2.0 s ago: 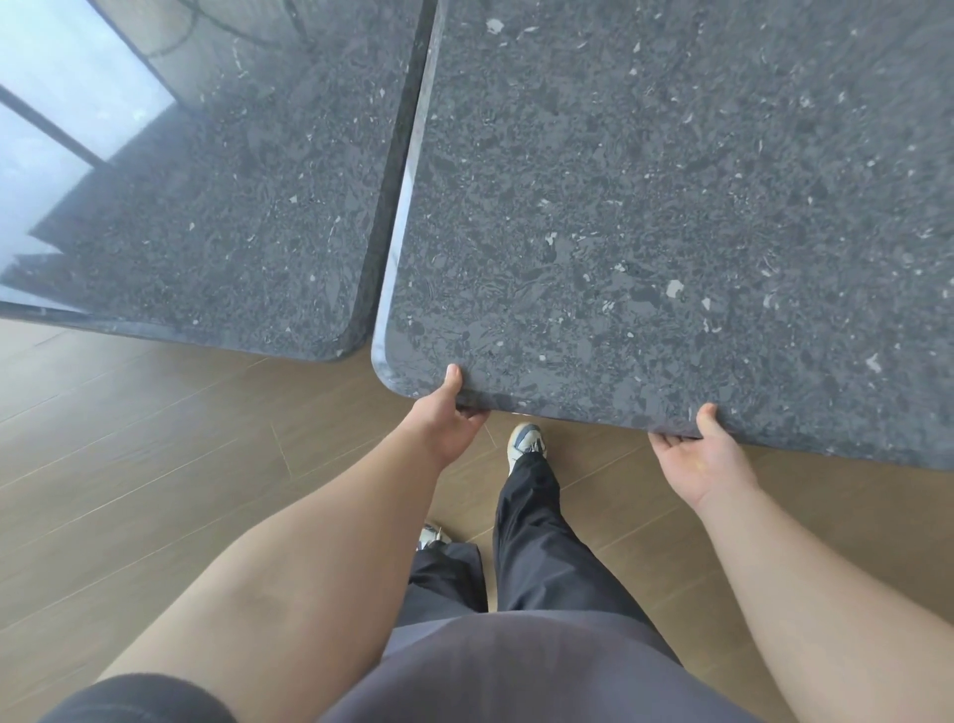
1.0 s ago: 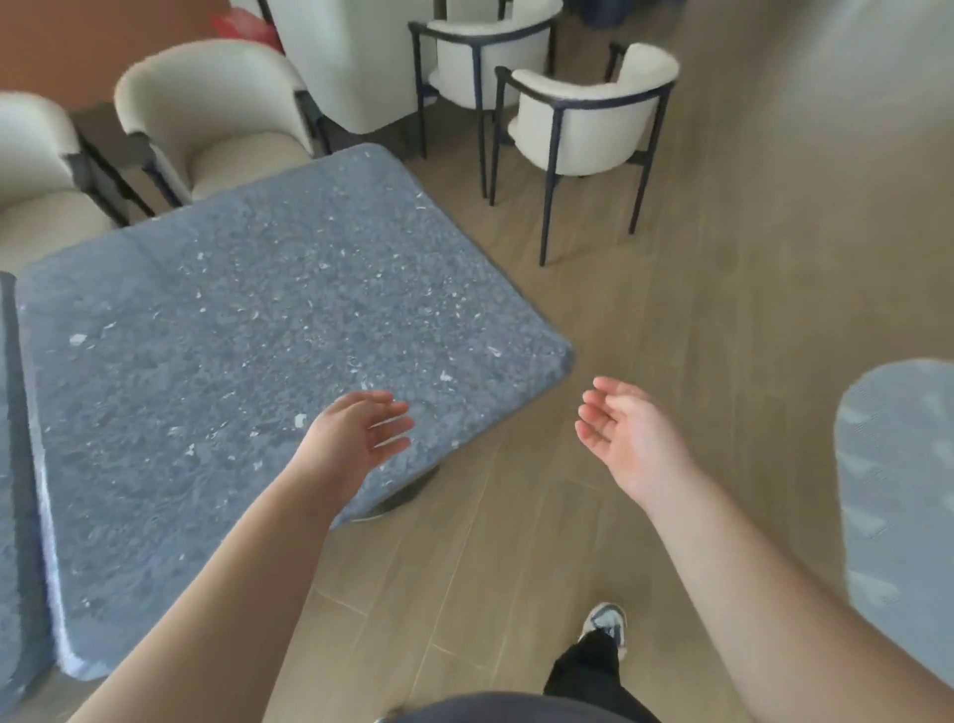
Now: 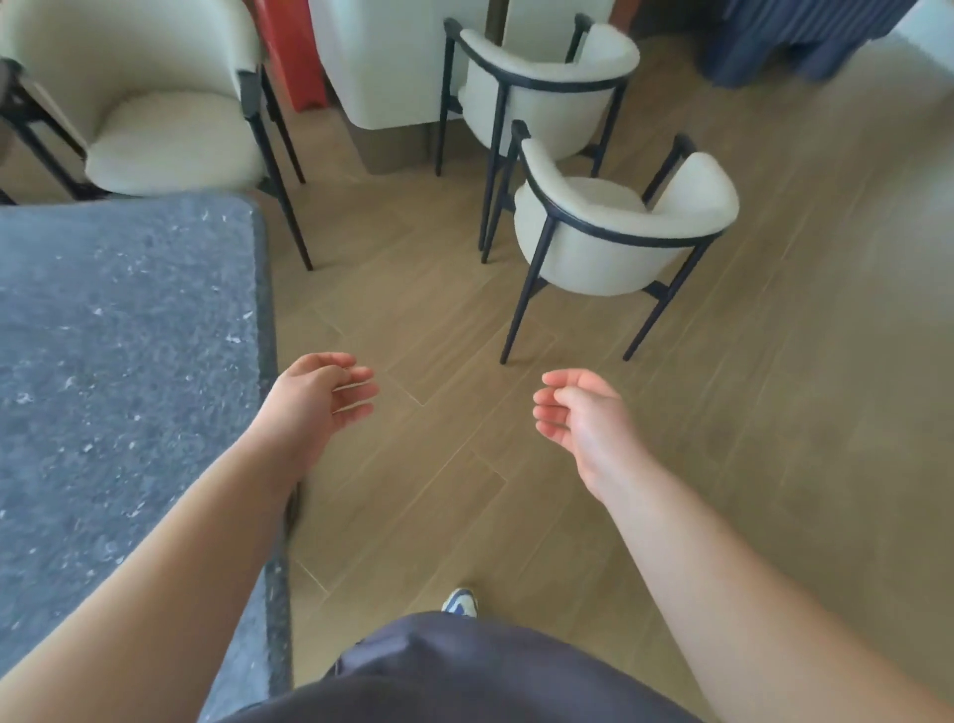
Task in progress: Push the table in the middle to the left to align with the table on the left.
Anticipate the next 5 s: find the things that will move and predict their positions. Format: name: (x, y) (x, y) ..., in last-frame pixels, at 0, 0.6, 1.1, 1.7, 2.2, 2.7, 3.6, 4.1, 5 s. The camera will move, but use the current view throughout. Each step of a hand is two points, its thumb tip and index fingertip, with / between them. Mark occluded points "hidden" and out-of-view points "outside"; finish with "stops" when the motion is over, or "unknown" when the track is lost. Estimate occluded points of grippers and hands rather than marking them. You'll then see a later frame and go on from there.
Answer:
dark gray speckled square table: (82, 432) (82, 432) (82, 432) (82, 432) (82, 432) (82, 432) (82, 432) (70, 479) (65, 494)
left hand: (344, 379)/(354, 366) (329, 126)/(334, 113) (179, 81)/(174, 75) (39, 70)/(24, 62) (36, 125)/(18, 122) (53, 193)/(31, 192) outside outside outside
right hand: (565, 405)/(543, 384) (478, 106)/(462, 97) (260, 13)/(242, 13) outside/(37, 0) outside outside outside outside outside

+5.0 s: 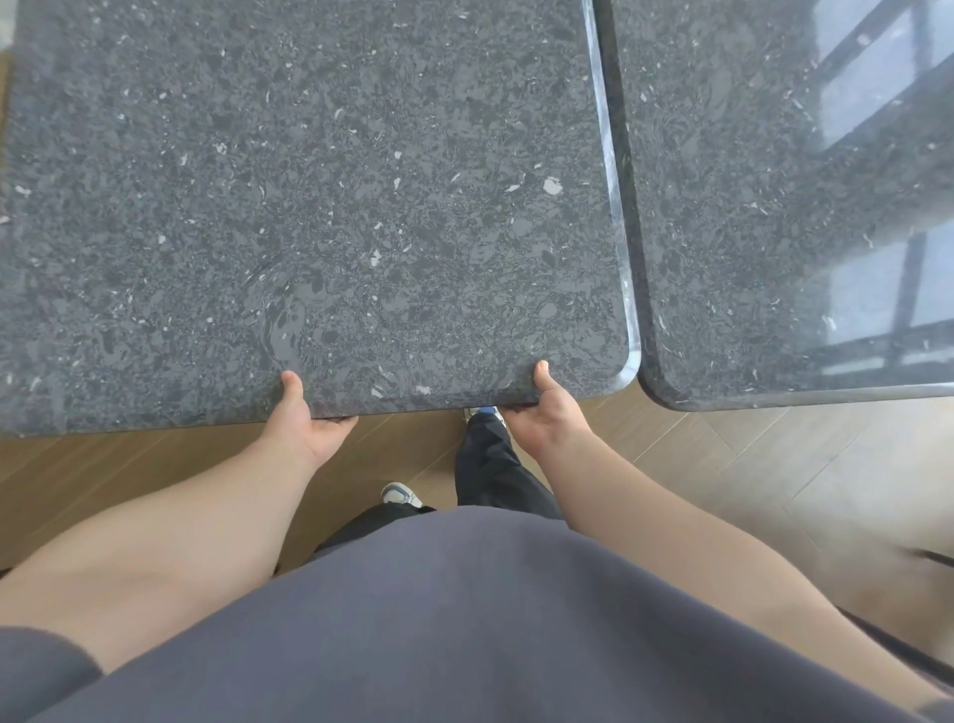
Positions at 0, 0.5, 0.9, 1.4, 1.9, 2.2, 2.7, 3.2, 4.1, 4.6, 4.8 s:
left hand: (295, 365)/(328, 376) (294, 363)/(331, 375) (295, 365)/(330, 378) (296, 374)/(329, 388) (296, 378)/(330, 388) (299, 379)/(332, 388) (298, 376)/(329, 388) (300, 378)/(330, 390) (302, 383)/(332, 392) stops
right hand: (530, 359)/(515, 366) (530, 359)/(515, 367) (528, 361)/(514, 372) (530, 372)/(515, 379) (529, 370)/(520, 383) (530, 373)/(520, 384) (529, 375)/(519, 385) (529, 379)/(518, 386) (529, 384)/(520, 391) (530, 385)/(523, 387) (528, 382)/(520, 379)

